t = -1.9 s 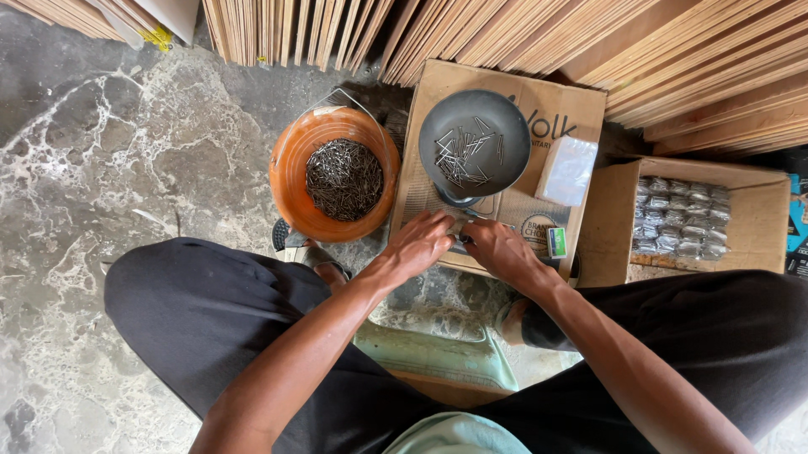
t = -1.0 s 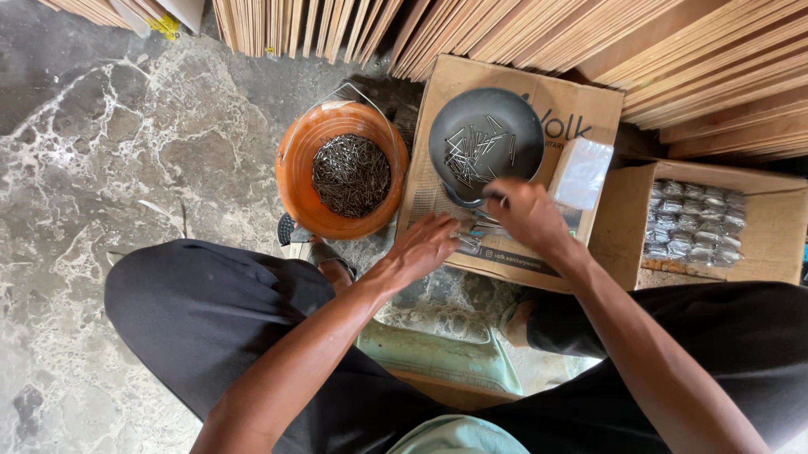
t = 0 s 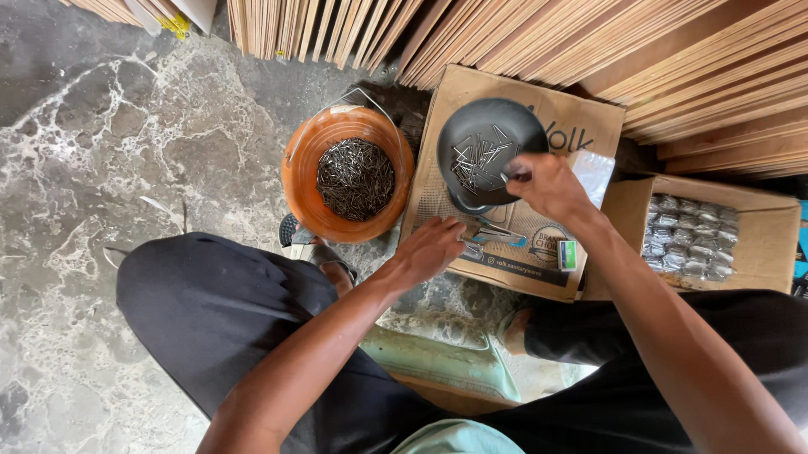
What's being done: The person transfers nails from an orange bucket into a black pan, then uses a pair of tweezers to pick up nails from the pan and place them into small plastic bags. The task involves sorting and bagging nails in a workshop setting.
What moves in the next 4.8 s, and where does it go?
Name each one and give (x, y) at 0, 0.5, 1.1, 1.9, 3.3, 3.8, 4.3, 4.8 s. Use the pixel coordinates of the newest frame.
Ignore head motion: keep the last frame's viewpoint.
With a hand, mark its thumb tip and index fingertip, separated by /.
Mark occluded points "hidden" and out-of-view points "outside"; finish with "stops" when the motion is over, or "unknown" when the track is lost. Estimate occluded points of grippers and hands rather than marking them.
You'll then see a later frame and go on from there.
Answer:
small bunch of nails: (511, 178) (481, 238) (477, 241) (477, 241) hidden hidden hidden hidden
small bunch of nails: hidden hidden hidden hidden hidden (509, 179) (481, 246) (480, 245)
right hand: (503, 186)/(505, 176) (481, 251)/(480, 243) (476, 250)/(473, 235) (478, 247)/(474, 234) (473, 194)/(482, 187) (503, 188)/(504, 179) (476, 253)/(476, 246) (476, 250)/(478, 232)

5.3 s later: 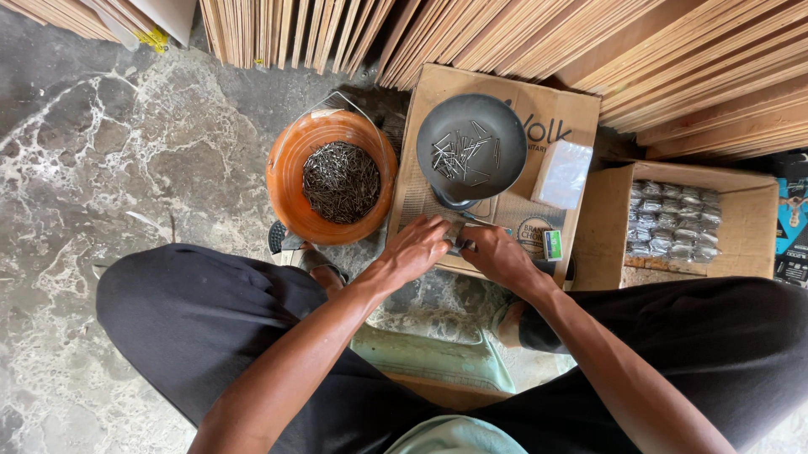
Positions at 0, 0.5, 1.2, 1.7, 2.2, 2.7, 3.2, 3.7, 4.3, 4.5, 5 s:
small bunch of nails: hidden hidden hidden (484, 222) (466, 245) (466, 243) (464, 243) (466, 242) hidden hidden hidden
right hand: (458, 249)/(457, 237) (474, 193)/(476, 184) (466, 175)/(471, 173) (468, 229)/(481, 231) (463, 254)/(475, 255) (464, 248)/(473, 249) (467, 248)/(467, 243) (469, 246)/(464, 242) (469, 262)/(466, 248) (470, 263)/(464, 245) (469, 229)/(467, 222)

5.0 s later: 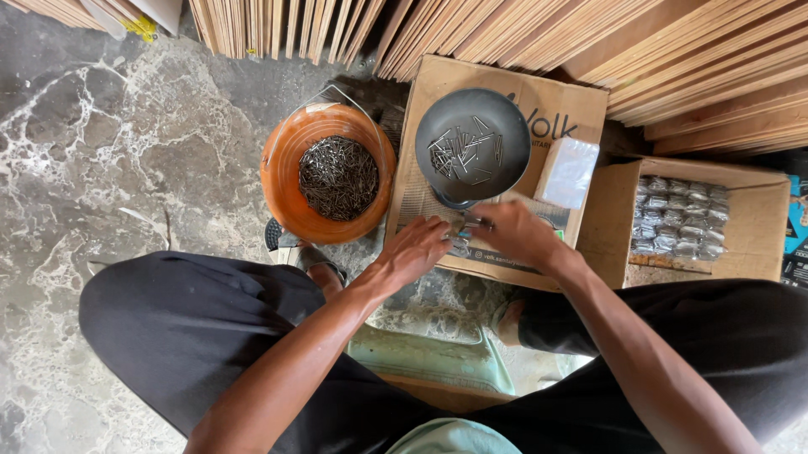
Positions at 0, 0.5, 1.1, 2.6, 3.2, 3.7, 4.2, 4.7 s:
small bunch of nails: hidden hidden (488, 164) (461, 244) (461, 246) hidden hidden hidden
right hand: (469, 232)/(467, 224) (455, 173)/(463, 166) (485, 177)/(486, 168) (460, 248)/(469, 252) (462, 251)/(461, 248) (467, 267)/(464, 256) (472, 195)/(477, 182) (446, 180)/(457, 173)

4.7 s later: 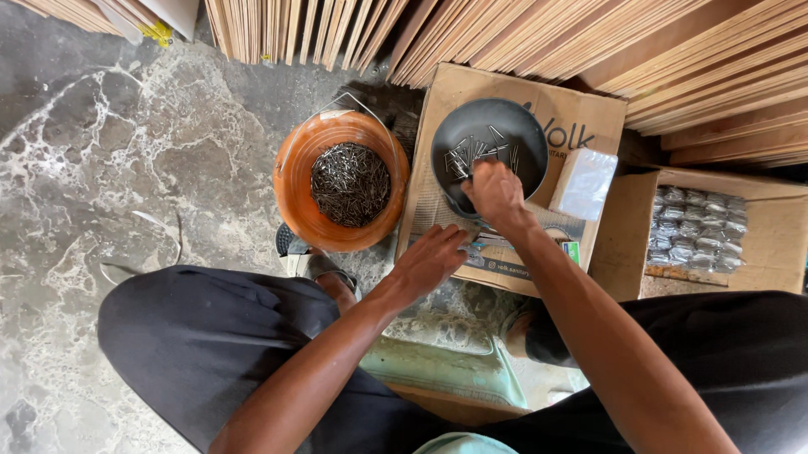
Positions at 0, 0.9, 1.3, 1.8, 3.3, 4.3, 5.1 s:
small bunch of nails: hidden (496, 240) (486, 259) (478, 258) hidden hidden hidden
right hand: (463, 190)/(473, 182) (488, 244)/(490, 244) (482, 262)/(485, 262) (480, 261)/(480, 258) (479, 191)/(489, 186) (476, 259)/(480, 253) (478, 266)/(477, 260)

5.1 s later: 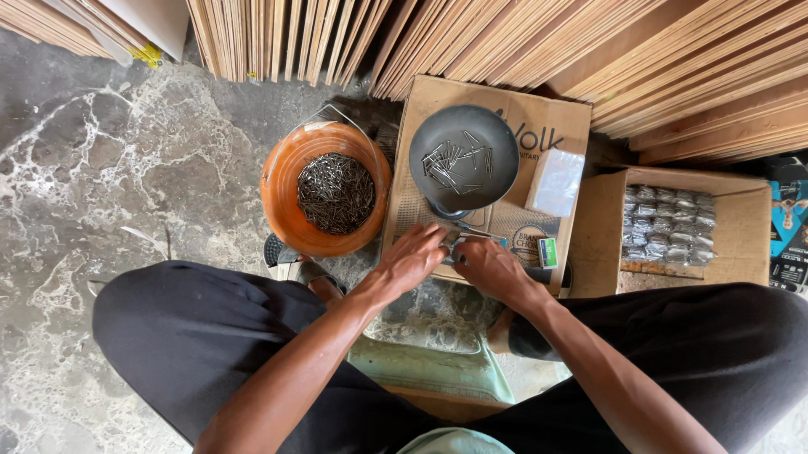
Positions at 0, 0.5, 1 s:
right hand: (455, 262)/(455, 256) (457, 195)/(459, 181) (451, 191)/(463, 183)

